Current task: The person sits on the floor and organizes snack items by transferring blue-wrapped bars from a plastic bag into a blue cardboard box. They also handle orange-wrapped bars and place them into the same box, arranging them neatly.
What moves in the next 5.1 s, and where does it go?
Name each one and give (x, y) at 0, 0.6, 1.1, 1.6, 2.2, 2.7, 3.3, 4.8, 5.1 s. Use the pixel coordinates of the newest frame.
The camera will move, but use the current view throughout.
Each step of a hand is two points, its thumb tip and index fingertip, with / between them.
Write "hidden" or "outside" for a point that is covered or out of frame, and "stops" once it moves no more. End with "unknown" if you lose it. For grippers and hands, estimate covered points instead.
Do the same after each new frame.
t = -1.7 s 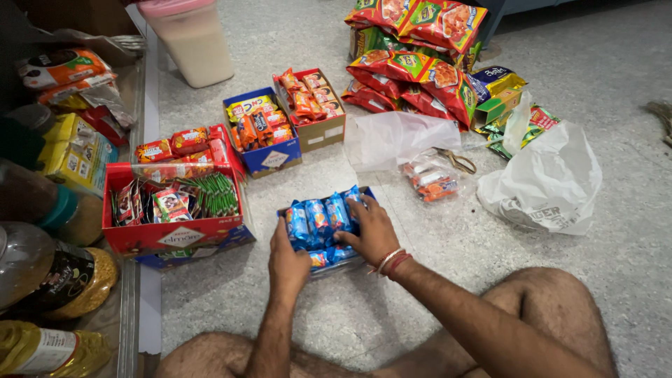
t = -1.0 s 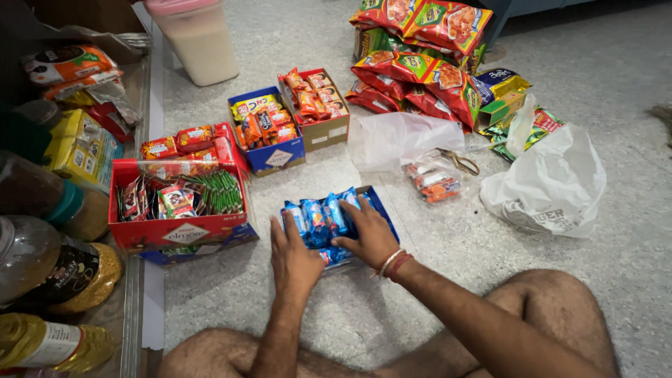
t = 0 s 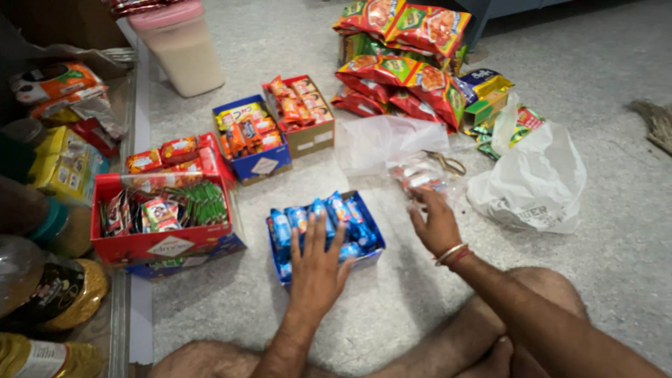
clear plastic bag: (420, 180) (420, 180) (418, 206) (424, 200) (427, 197) (427, 198) (422, 199) (429, 201) (429, 201)
orange-wrapped Classic bar: hidden hidden hidden hidden hidden hidden hidden (341, 217) (307, 218)
orange-wrapped Classic bar: (430, 195) (430, 195) (430, 195) (438, 203) (446, 194) (443, 194) (434, 197) (321, 234) (288, 234)
left hand: (353, 262)/(341, 223) (384, 275)/(383, 254) (436, 247)/(435, 215) (446, 246)/(423, 240) (426, 206)/(422, 185) (439, 199)/(424, 185) (429, 203)/(413, 187) (328, 239)/(328, 233) (285, 234)/(294, 227)
right hand: (409, 208)/(414, 190) (450, 194)/(478, 170) (453, 242)/(441, 241) (441, 213)/(443, 207) (436, 213)/(442, 193) (435, 206)/(438, 198) (427, 208)/(447, 192) (442, 223)/(441, 210) (436, 221)/(438, 202)

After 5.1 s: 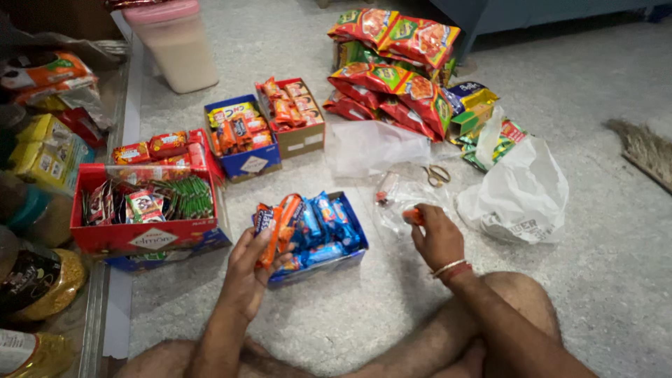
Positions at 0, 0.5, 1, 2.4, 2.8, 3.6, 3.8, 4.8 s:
orange-wrapped Classic bar: (413, 216) (342, 212) (344, 209) (334, 207) (330, 200) (334, 218) stops
orange-wrapped Classic bar: (287, 218) (270, 219) (279, 217) (252, 214) (244, 212) (305, 241) (312, 245) (288, 270)
orange-wrapped Classic bar: (268, 233) (234, 234) (243, 227) (223, 225) (216, 225) (244, 247) (224, 246) (232, 247)
left hand: (264, 233)/(273, 226) (250, 232)/(261, 226) (260, 226)/(271, 221) (235, 227)/(242, 220) (229, 228)/(235, 219) (254, 240)/(269, 232) (236, 233)/(246, 234) (247, 237)/(255, 243)
right hand: (415, 228)/(417, 209) (348, 224)/(351, 204) (362, 205)/(369, 205) (332, 221)/(338, 199) (298, 245)/(305, 198) (319, 238)/(318, 232) (323, 238)/(326, 242) (303, 254)/(314, 252)

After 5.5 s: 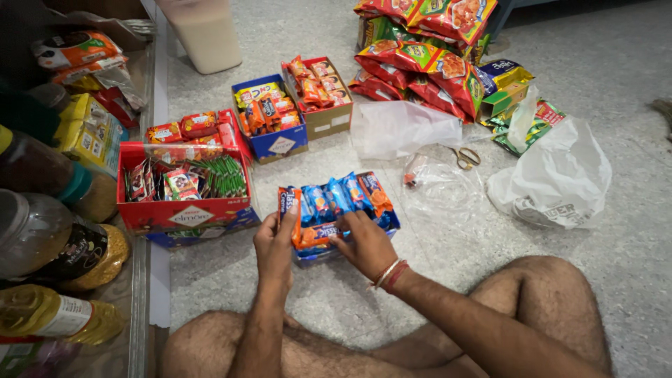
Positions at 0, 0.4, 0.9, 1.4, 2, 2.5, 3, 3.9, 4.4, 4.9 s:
orange-wrapped Classic bar: (290, 213) (294, 212) (344, 230) (377, 225) (359, 224) (357, 222) (356, 225) (356, 221) stops
left hand: (291, 210)/(296, 215) (297, 210)/(300, 212) (355, 243)/(333, 207) (336, 247)/(333, 222) (322, 244)/(321, 222) (321, 244)/(319, 222) (334, 245)/(326, 217) (330, 248)/(325, 222) (335, 243)/(328, 225) (318, 241)/(327, 220)
right hand: (333, 238)/(341, 225) (335, 237)/(347, 223) (366, 222)/(360, 212) (397, 209)/(403, 218) (374, 212)/(381, 220) (372, 222)/(380, 213) (369, 238)/(363, 214) (375, 227)/(367, 206) (377, 228)/(377, 208) (377, 224)/(378, 208)

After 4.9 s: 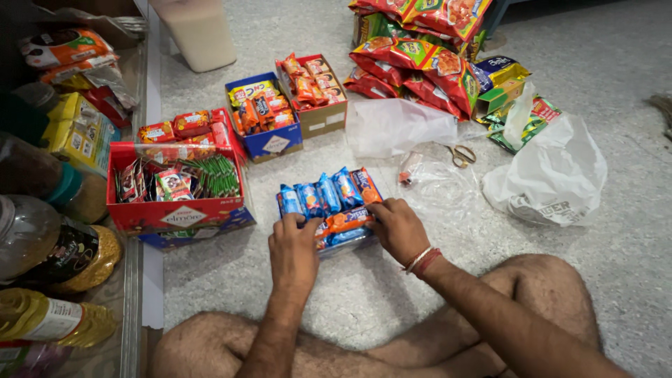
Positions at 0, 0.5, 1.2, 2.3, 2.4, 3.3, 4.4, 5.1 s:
blue cardboard box of blue-wrapped bars: (332, 212) (332, 212) (332, 212) (332, 212) (332, 212) (332, 212) (324, 211) (300, 168)
orange-wrapped Classic bar: (366, 187) (366, 187) (366, 187) (360, 182) (361, 183) (327, 134) stops
orange-wrapped Classic bar: (313, 232) (305, 234) (309, 233) (300, 238) (299, 238) (309, 229) (263, 176) (263, 176)
orange-wrapped Classic bar: (350, 219) (348, 220) (350, 220) (354, 215) (354, 215) (344, 216) (307, 158) (307, 158)
left hand: (310, 242)/(318, 220) (294, 243)/(280, 230) (304, 245)/(291, 223) (354, 227)/(343, 212) (353, 227)/(342, 212) (305, 242)/(296, 220) (316, 252)/(261, 213) (289, 217)/(255, 200)
right hand: (369, 224)/(369, 208) (366, 227)/(359, 209) (365, 226)/(365, 198) (374, 202)/(364, 193) (376, 202)/(364, 192) (350, 224)/(350, 203) (353, 236)/(364, 177) (332, 188)/(353, 150)

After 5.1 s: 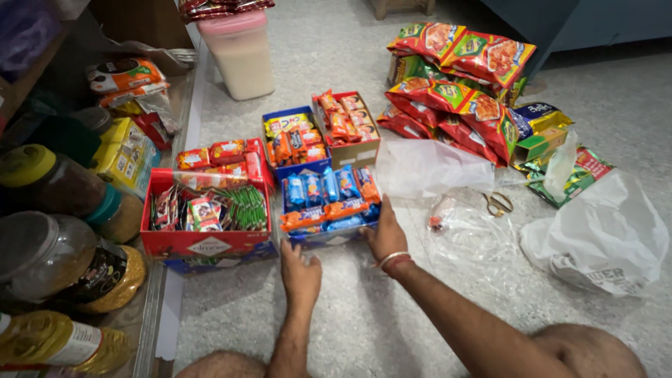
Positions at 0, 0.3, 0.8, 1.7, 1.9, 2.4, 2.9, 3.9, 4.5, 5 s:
blue cardboard box of blue-wrapped bars: (332, 207) (323, 201) stops
clear plastic bag: (472, 236) (472, 236) (472, 236) (460, 250) (459, 258) (407, 262) stops
orange-wrapped Classic bar: (441, 214) (441, 214) (441, 214) (436, 249) (433, 253) (444, 275) (371, 237) (313, 126) (299, 135) (295, 135)
left hand: (315, 256)/(284, 235) (319, 254)/(285, 236) (359, 279)/(346, 258) (428, 238)/(415, 226) (422, 247)/(419, 241) (360, 269)/(355, 257) (351, 227)/(354, 219) (308, 189)/(312, 185) (309, 188)/(314, 186) (302, 188)/(304, 184)
right hand: (362, 230)/(388, 194) (362, 222)/(382, 187) (472, 242)/(475, 234) (445, 253)/(446, 236) (431, 269)/(435, 239) (458, 263)/(435, 268) (384, 222)/(364, 235) (317, 124)/(330, 129) (308, 133)/(315, 127) (304, 131)/(304, 116)

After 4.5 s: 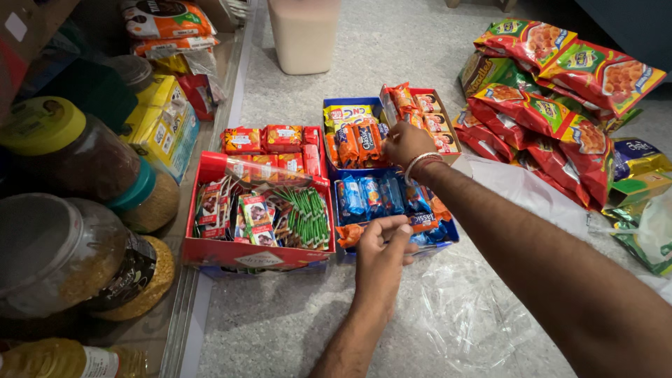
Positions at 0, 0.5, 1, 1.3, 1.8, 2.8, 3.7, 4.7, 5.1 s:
clear plastic bag: (470, 315) (470, 315) (470, 315) (470, 315) (472, 323) (465, 321) (478, 330) (460, 345) hidden
left hand: (407, 227)/(406, 221) (397, 225)/(394, 217) (430, 252)/(427, 247) (456, 352)/(445, 324) (445, 369)/(438, 339) (442, 372)/(435, 352) (449, 373)/(445, 356) (533, 276)/(534, 257) (505, 222)/(493, 213)
right hand: (384, 143)/(391, 136) (383, 141)/(385, 122) (461, 261)/(471, 224) (508, 342)/(516, 298) (556, 347)/(555, 322) (594, 321)/(589, 301) (617, 359)/(631, 347) (606, 297)/(595, 289) (599, 289)/(586, 283)

